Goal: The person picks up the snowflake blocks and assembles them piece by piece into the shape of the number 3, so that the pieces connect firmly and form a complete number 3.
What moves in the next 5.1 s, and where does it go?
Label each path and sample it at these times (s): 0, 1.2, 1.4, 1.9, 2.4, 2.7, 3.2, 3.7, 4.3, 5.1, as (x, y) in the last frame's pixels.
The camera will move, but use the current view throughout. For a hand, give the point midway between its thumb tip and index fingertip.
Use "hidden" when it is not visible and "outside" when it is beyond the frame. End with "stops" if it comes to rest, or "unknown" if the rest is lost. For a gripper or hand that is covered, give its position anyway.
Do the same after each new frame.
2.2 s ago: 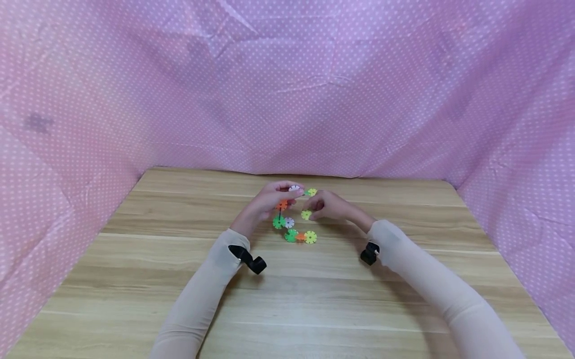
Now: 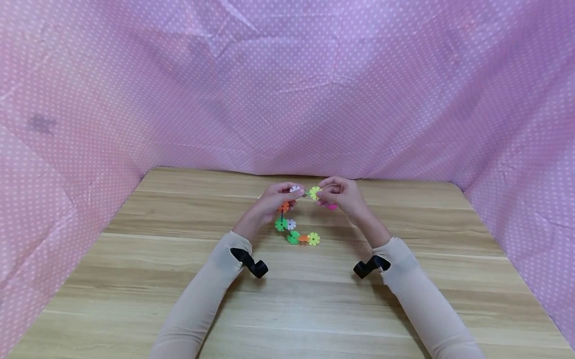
multicolored snowflake block chain: (284, 211) (285, 213) (285, 211) (284, 212) (280, 214) (276, 213) (268, 208) (249, 197) (252, 197) (266, 205)
yellow snowflake block: (315, 193) (315, 196) (314, 193) (313, 193) (310, 194) (307, 194) (299, 189) (278, 174) (279, 173) (294, 179)
white snowflake block: hidden hidden hidden hidden hidden hidden (295, 238) (294, 235) (299, 240) (315, 235)
left hand: (302, 191) (305, 193) (305, 191) (306, 192) (303, 193) (300, 194) (291, 188) (269, 174) (270, 173) (286, 180)
right hand: (316, 191) (315, 193) (315, 191) (312, 191) (311, 193) (308, 202) (300, 223) (291, 239) (297, 245) (312, 235)

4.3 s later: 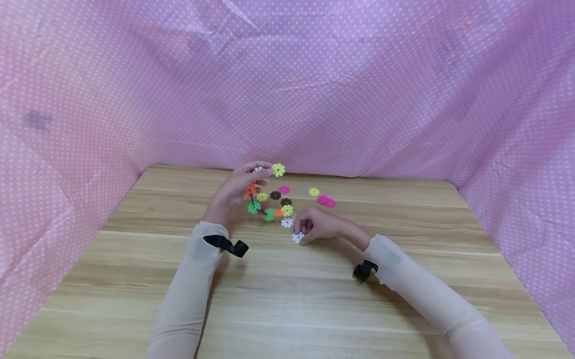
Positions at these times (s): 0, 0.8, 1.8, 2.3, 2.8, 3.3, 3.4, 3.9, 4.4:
multicolored snowflake block chain: (252, 194) (265, 203) (279, 210) (279, 213) (278, 216) stops
yellow snowflake block: (279, 171) (293, 177) (308, 188) (307, 189) (304, 192) stops
white snowflake block: (298, 237) (314, 232) (321, 186) (318, 187) (316, 191) stops
left hand: (269, 171) (286, 178) (300, 188) stops
right hand: (296, 242) (311, 232) (319, 185) (317, 188) (314, 191) stops

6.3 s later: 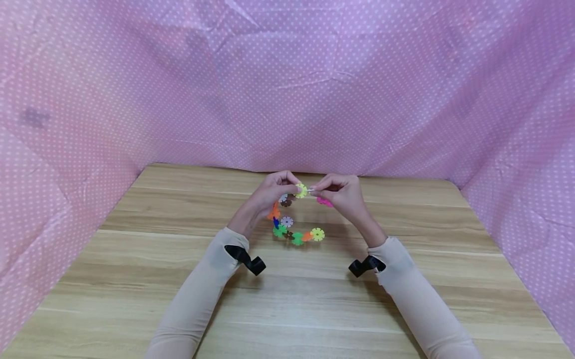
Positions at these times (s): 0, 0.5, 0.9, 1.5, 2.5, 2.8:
right hand: (311, 192) (310, 191) (309, 194) (321, 192) (327, 203) (327, 204)

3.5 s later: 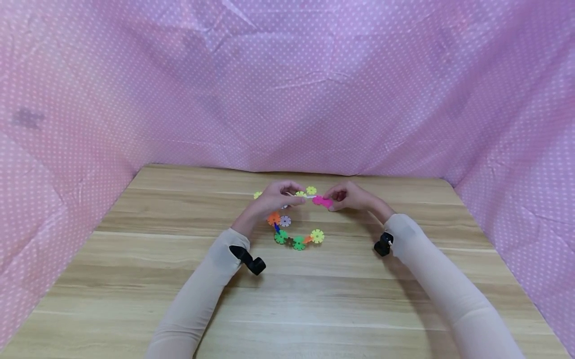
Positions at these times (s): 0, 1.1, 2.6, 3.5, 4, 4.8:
pink snowflake block: (327, 203) (333, 203) (317, 195) stops
right hand: (327, 205) (331, 203) (317, 191) stops

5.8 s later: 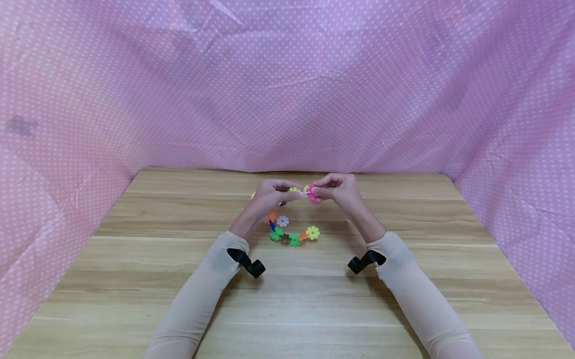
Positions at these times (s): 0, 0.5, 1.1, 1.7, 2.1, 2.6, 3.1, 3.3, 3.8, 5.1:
multicolored snowflake block chain: (272, 220) (271, 221) (271, 222) (275, 208) (278, 199) (267, 192) (259, 184) (255, 180) (247, 179) (266, 185)
yellow snowflake block: (294, 190) (293, 192) (297, 196) (303, 193) (305, 191) (298, 200) (288, 197) (280, 197) (271, 195) (289, 205)
white snowflake block: (303, 193) (302, 195) (307, 199) (313, 196) (315, 196) (305, 209) (291, 207) (283, 207) (274, 205) (291, 216)
pink snowflake block: (314, 193) (312, 194) (316, 199) (319, 201) (320, 200) (309, 214) (295, 214) (285, 213) (276, 212) (293, 223)
white snowflake block: (282, 221) (282, 221) (282, 221) (282, 221) (282, 221) (282, 221) (282, 221) (282, 221) (282, 221) (301, 192)
left hand: (300, 191) (299, 192) (302, 197) (290, 181) (299, 197) (292, 201) (280, 198) (272, 196) (262, 193) (283, 205)
right hand: (311, 188) (310, 190) (313, 197) (319, 197) (319, 195) (309, 210) (308, 217) (301, 220) (279, 223) (299, 190)

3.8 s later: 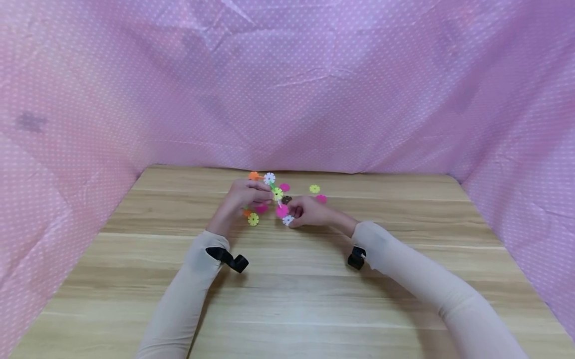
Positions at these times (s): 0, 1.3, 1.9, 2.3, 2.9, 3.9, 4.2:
multicolored snowflake block chain: (254, 177) (272, 184) (273, 184) (274, 184) (278, 183) (281, 176) (282, 175)
yellow snowflake block: (278, 194) (296, 205) (297, 204) (297, 204) (298, 206) (291, 206) (292, 205)
white snowflake block: (280, 204) (298, 215) (300, 215) (300, 215) (297, 217) (287, 215) (287, 215)
pink snowflake block: (282, 211) (299, 223) (302, 223) (301, 223) (297, 224) (284, 224) (283, 224)
white snowflake block: (288, 220) (308, 192) (305, 195) (305, 196) (304, 198) (300, 201) (299, 201)
left hand: (269, 193) (290, 205) (292, 206) (292, 206) (292, 206) (287, 205) (287, 204)
right hand: (286, 223) (306, 190) (304, 194) (304, 194) (302, 198) (297, 202) (296, 201)

